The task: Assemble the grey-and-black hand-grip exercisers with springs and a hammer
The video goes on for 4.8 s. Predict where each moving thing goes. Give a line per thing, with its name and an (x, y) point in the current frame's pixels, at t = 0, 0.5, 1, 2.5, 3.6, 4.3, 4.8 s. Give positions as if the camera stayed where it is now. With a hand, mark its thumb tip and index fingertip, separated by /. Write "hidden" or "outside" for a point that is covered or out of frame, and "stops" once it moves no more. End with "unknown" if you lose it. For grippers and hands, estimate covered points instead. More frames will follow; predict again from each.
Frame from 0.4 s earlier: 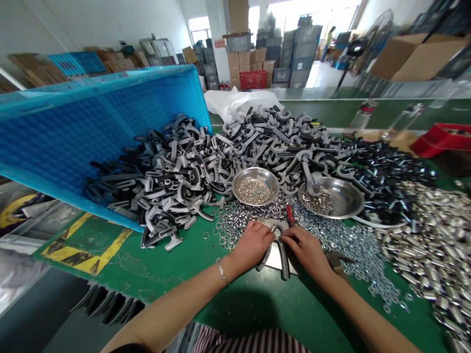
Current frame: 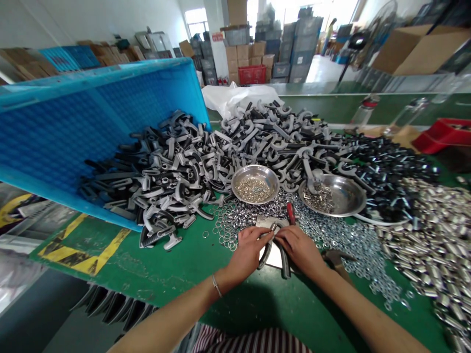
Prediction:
grey-and-black hand-grip exerciser: (277, 240) (277, 240) (275, 239) (277, 239) (276, 239) (275, 242) (191, 246)
wooden-handled claw hammer: (341, 270) (341, 270) (338, 270) (312, 246) (320, 218) (295, 247) (347, 271)
left hand: (262, 245)/(276, 234) (267, 248)/(277, 236) (258, 232)/(270, 224) (275, 216)/(275, 221) (266, 237)/(268, 229) (266, 239)/(263, 237) (193, 242)/(198, 237)
right hand: (278, 238)/(275, 238) (294, 255)/(274, 241) (334, 280)/(329, 263) (313, 255)/(311, 267) (317, 232)/(318, 244) (301, 256)/(304, 264) (342, 258)/(341, 256)

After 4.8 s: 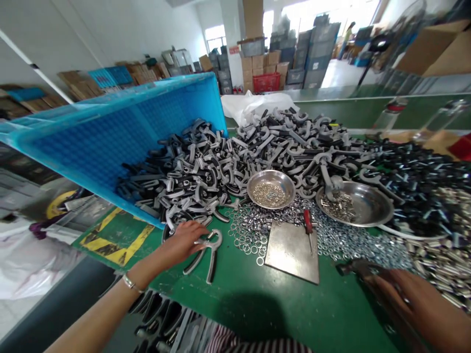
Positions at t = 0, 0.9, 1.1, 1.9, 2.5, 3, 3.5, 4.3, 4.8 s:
wooden-handled claw hammer: (372, 284) hidden hidden (384, 299) stops
steel coil spring: hidden (364, 247) (369, 251) (345, 289) (329, 271) (306, 257) (306, 268) (223, 246) (278, 242)
black-knob adjusting screw: hidden (341, 261) (343, 263) (336, 288) (311, 277) (292, 266) (295, 271) (256, 263) (290, 256)
short grey-and-black grip handle: hidden hidden hidden hidden hidden (223, 218) (279, 261) (227, 267) (281, 260)
left hand: (211, 242)/(215, 237) (332, 255)/(328, 255) (333, 257)/(328, 256) (339, 286)/(333, 279) (260, 237)/(257, 238) (229, 221)/(225, 213) (284, 268)/(281, 248) (232, 248)/(236, 256) (285, 243)/(286, 242)
right hand: (365, 271)/(364, 269) (362, 247)/(360, 246) (371, 256)/(367, 248) (347, 286)/(345, 286) (331, 276)/(322, 264) (306, 261)/(301, 255) (302, 271)/(300, 263) (257, 260)/(257, 265) (294, 250)/(288, 255)

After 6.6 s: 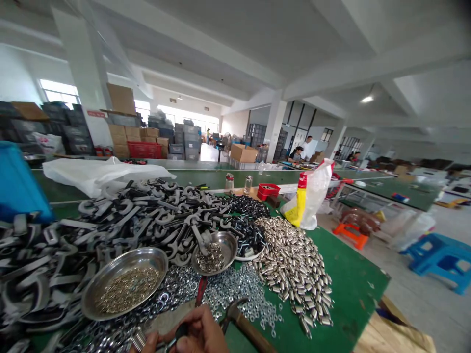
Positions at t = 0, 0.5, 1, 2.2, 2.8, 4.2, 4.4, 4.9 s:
steel coil spring: hidden hidden outside outside outside outside outside (172, 330)
black-knob adjusting screw: (181, 331) outside outside outside outside outside outside outside

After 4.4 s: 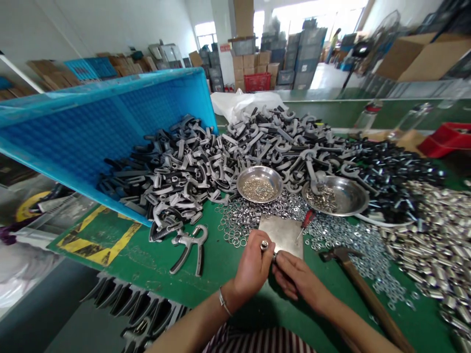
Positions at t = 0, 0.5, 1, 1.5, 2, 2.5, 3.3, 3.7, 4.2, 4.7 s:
wooden-handled claw hammer: (361, 284) (361, 284) (352, 272) (352, 256) (342, 281) (341, 262) (326, 240) (316, 228) (326, 238) (326, 238)
steel coil spring: (264, 245) (289, 230) hidden hidden hidden (287, 228) (287, 228) (288, 234) (310, 244) (301, 244)
black-knob adjusting screw: (274, 258) (285, 248) (284, 245) (284, 245) (284, 245) (283, 245) (285, 246) (289, 253) hidden hidden
short grey-and-black grip handle: hidden (280, 240) (274, 237) (274, 237) (274, 237) (276, 235) (277, 236) (279, 243) (285, 244) (284, 257)
left hand: (270, 242)/(271, 245) (292, 235)/(288, 234) (322, 202)/(319, 202) (331, 207)/(327, 199) (317, 204)/(318, 203) (282, 222)/(276, 226) (288, 250)/(274, 215) (291, 257)/(276, 220) (266, 168)/(266, 163) (262, 146)/(263, 141)
right hand: (276, 255)/(277, 270) (298, 261)/(294, 266) (374, 312)/(369, 287) (363, 270)/(356, 263) (343, 290)/(337, 297) (339, 268)/(341, 284) (322, 248)/(319, 250) (314, 235)/(311, 226) (307, 248)/(303, 237) unknown

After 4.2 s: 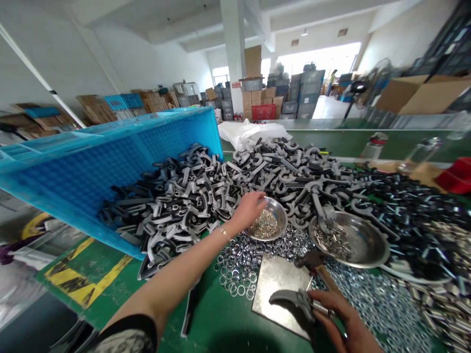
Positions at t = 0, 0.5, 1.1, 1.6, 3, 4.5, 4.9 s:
steel coil spring: (320, 308) (308, 308) (293, 309) (288, 320) hidden (289, 282) (286, 279)
short grey-and-black grip handle: (290, 299) (289, 320) (287, 352) outside (284, 345) (273, 308) (275, 308)
hooked grey-and-black grip handle: hidden (262, 164) outside outside (271, 310) (264, 283) (272, 272)
left hand: (268, 205)/(268, 199) (264, 179)/(265, 174) (252, 348)/(268, 342) (264, 319)/(269, 327) (296, 334)/(283, 298) (274, 265)/(272, 262) (275, 274)/(272, 279)

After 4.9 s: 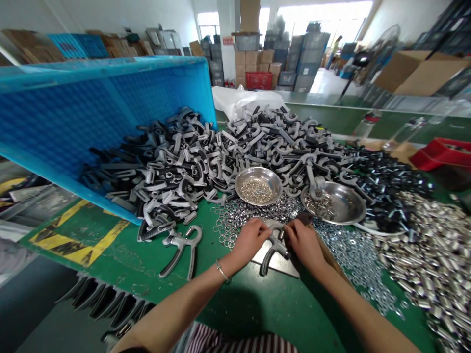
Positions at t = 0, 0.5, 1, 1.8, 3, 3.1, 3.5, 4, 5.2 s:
wooden-handled claw hammer: (325, 251) (317, 236) (318, 243) (374, 306) (348, 267) (348, 267) (348, 267) (348, 267) hidden
red-handled screwdriver: hidden hidden hidden (306, 226) (294, 225) (293, 226) (300, 209) (296, 227) (316, 220)
steel coil spring: (280, 234) (283, 234) (282, 237) (268, 230) stops
short grey-and-black grip handle: (268, 258) (267, 263) (276, 251) (269, 260) (266, 262) stops
hooked grey-and-black grip handle: (269, 229) (280, 227) (273, 232) (285, 252) (284, 256) stops
left hand: (271, 230)/(268, 235) (278, 237)/(276, 238) (278, 253)/(278, 235) (270, 239)/(270, 225) (276, 253)/(274, 234) (276, 253)/(274, 233) (277, 253)/(274, 234) (275, 254)/(274, 234) (273, 242)/(269, 236)
right hand: (285, 227)/(287, 233) (316, 244)/(323, 249) (322, 255)/(320, 257) (327, 242)/(328, 244) (286, 225)/(287, 228) (284, 227)/(286, 230) (296, 209)/(287, 216) (287, 226)/(287, 228) (310, 221)/(313, 226)

